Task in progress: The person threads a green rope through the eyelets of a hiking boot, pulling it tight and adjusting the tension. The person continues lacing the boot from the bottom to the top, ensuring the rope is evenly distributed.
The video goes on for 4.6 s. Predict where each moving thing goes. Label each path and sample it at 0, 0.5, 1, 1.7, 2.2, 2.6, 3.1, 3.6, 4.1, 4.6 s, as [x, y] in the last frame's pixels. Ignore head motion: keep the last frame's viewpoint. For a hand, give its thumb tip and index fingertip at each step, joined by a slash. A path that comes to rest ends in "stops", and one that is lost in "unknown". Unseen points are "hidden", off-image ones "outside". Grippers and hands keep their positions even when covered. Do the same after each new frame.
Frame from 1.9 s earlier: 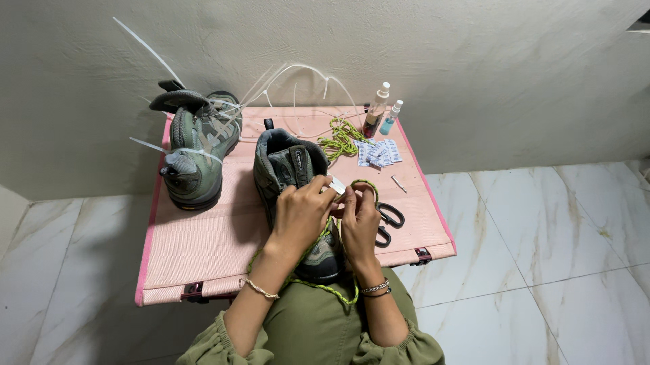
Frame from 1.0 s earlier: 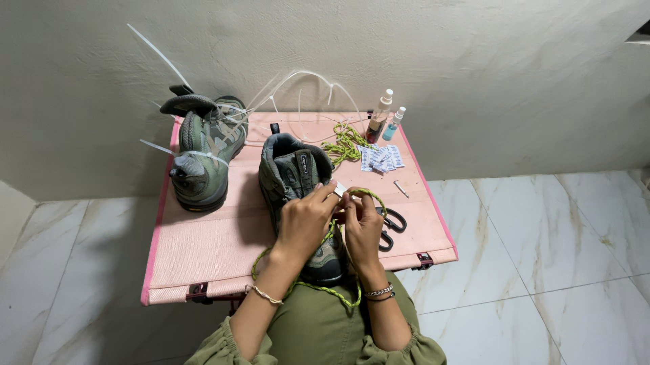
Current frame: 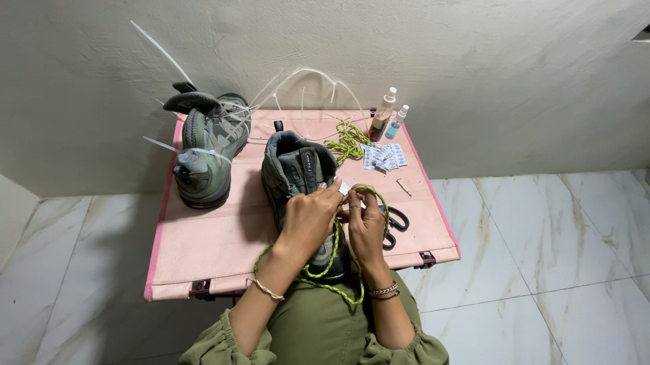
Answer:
left hand: [337, 209]/[340, 203] [332, 192]/[344, 193] [340, 207]/[340, 204] [340, 196]/[343, 186] [343, 258]/[302, 218] [344, 263]/[294, 214] [344, 263]/[295, 216] [342, 264]/[301, 221] stops
right hand: [352, 191]/[349, 192] [338, 209]/[337, 202] [346, 197]/[344, 198] [339, 200]/[337, 199] [355, 189]/[355, 191] [332, 206]/[334, 208] [340, 192]/[338, 197] [341, 194]/[344, 199] [329, 207]/[336, 212] [345, 190]/[348, 194]

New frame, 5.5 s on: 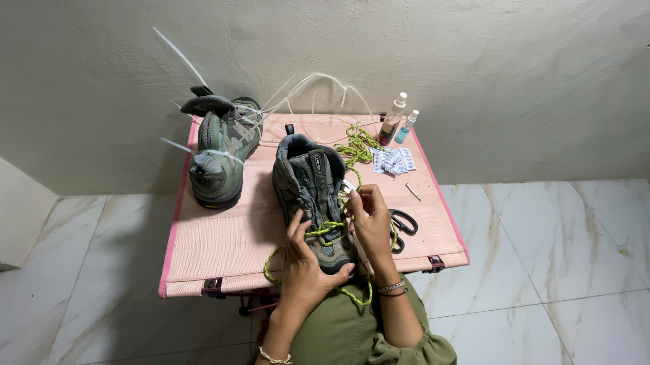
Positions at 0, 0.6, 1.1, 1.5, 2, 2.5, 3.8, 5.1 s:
green rope lace: [339, 225] [340, 224] [339, 225] [339, 224] [337, 226] [319, 236] [330, 223] [339, 227]
left hand: [351, 264]/[310, 223] [351, 266]/[310, 223] [351, 265]/[313, 228] [351, 262]/[319, 233] [315, 233]/[310, 233] [310, 233]/[312, 242] [335, 292]/[347, 291] [329, 264]/[321, 247]
right hand: [351, 192]/[353, 199] [356, 192]/[356, 201] [346, 201]/[348, 207] [349, 197]/[350, 202] [350, 202]/[354, 205] [322, 249]/[315, 233] [355, 217]/[366, 238] [373, 203]/[356, 194]

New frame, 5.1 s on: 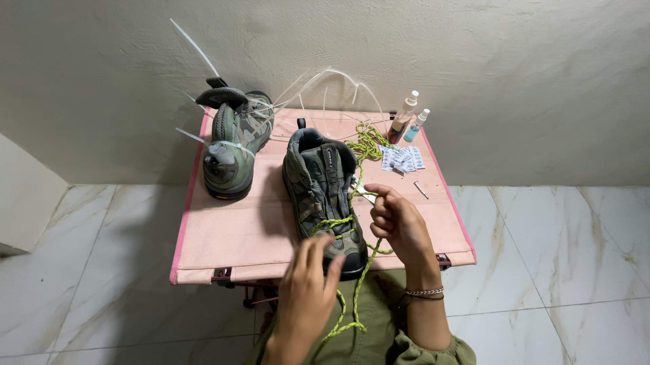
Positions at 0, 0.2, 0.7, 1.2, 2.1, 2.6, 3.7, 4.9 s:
green rope lace: [350, 221] [351, 220] [330, 252] [316, 245] stops
left hand: [341, 256]/[333, 240] [343, 240]/[341, 238] [312, 230]/[331, 215] [327, 225]/[322, 220] [324, 223]/[322, 216] [318, 226]/[326, 211] [318, 224]/[319, 220] [316, 218]/[316, 223]
right hand: [385, 199]/[368, 189] [366, 198]/[372, 195] [337, 226]/[334, 218] [337, 231]/[334, 225] [334, 234]/[328, 230] [330, 227]/[333, 226] [327, 232]/[329, 232] [324, 227]/[326, 226]

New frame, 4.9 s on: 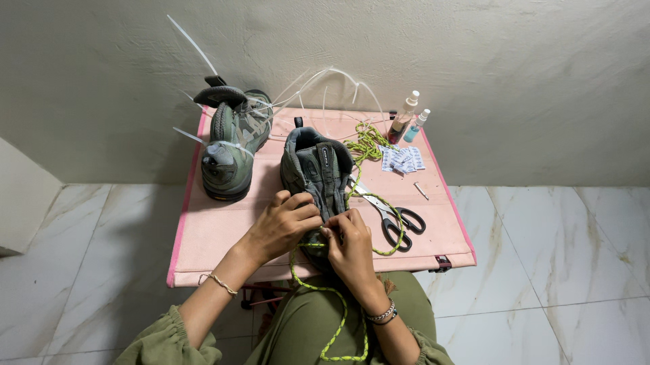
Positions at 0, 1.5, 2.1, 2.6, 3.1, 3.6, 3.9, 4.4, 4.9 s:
left hand: [317, 221]/[317, 225] [310, 221]/[320, 214] [310, 213]/[320, 214] [320, 214]/[322, 214] [321, 214]/[321, 212] [324, 211]/[325, 214] [327, 218]/[322, 217] [324, 208]/[325, 213] [324, 221]/[329, 222]
right hand: [325, 229]/[326, 229] [323, 234]/[327, 226] [321, 223]/[327, 221] [319, 229]/[328, 217] [318, 230]/[326, 222] [326, 231]/[333, 229] [322, 232]/[333, 221] [319, 226]/[330, 230] [326, 238]/[339, 238]

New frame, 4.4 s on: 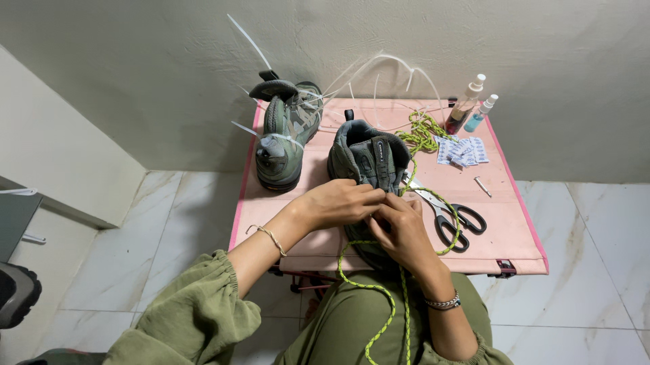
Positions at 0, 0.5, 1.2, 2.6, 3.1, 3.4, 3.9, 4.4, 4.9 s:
green rope lace: [361, 242] [362, 248] [374, 244] [381, 233] [383, 232] [380, 228] [356, 214] [381, 231] [372, 219]
left hand: [372, 203]/[374, 207] [371, 216]/[377, 217] [383, 210]/[379, 216] [371, 211]/[375, 211] [373, 207]/[372, 208] [350, 186]/[350, 188] [181, 132]/[179, 128] [374, 220]/[371, 212] [311, 168]/[309, 164]
right hand: [367, 220]/[378, 225] [374, 233]/[387, 234] [386, 231]/[388, 219] [380, 236]/[384, 220] [378, 237]/[384, 220] stops

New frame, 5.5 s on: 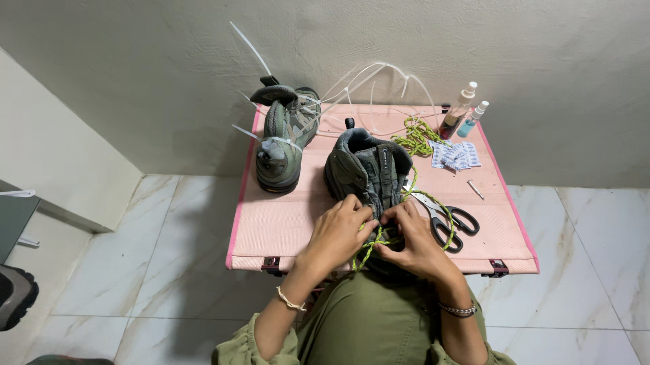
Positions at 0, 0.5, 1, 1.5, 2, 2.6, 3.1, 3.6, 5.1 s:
green rope lace: [376, 238] [370, 218] [379, 233] [371, 217] [378, 220] [376, 223] [378, 224] [382, 225] [383, 227]
left hand: [375, 223]/[366, 225] [322, 166]/[319, 183] [372, 229]/[366, 224] [341, 192]/[335, 204] [386, 223]/[365, 210] [358, 203]/[356, 217] [358, 203]/[356, 218] [352, 202]/[351, 217] [357, 235]/[367, 238]
right hand: [375, 248]/[382, 222] [378, 251]/[384, 216] [378, 250]/[383, 216] [380, 249]/[385, 215] [378, 250]/[385, 216] [380, 248]/[390, 215] [380, 246]/[400, 212] [414, 221]/[415, 205] [424, 210]/[407, 223]

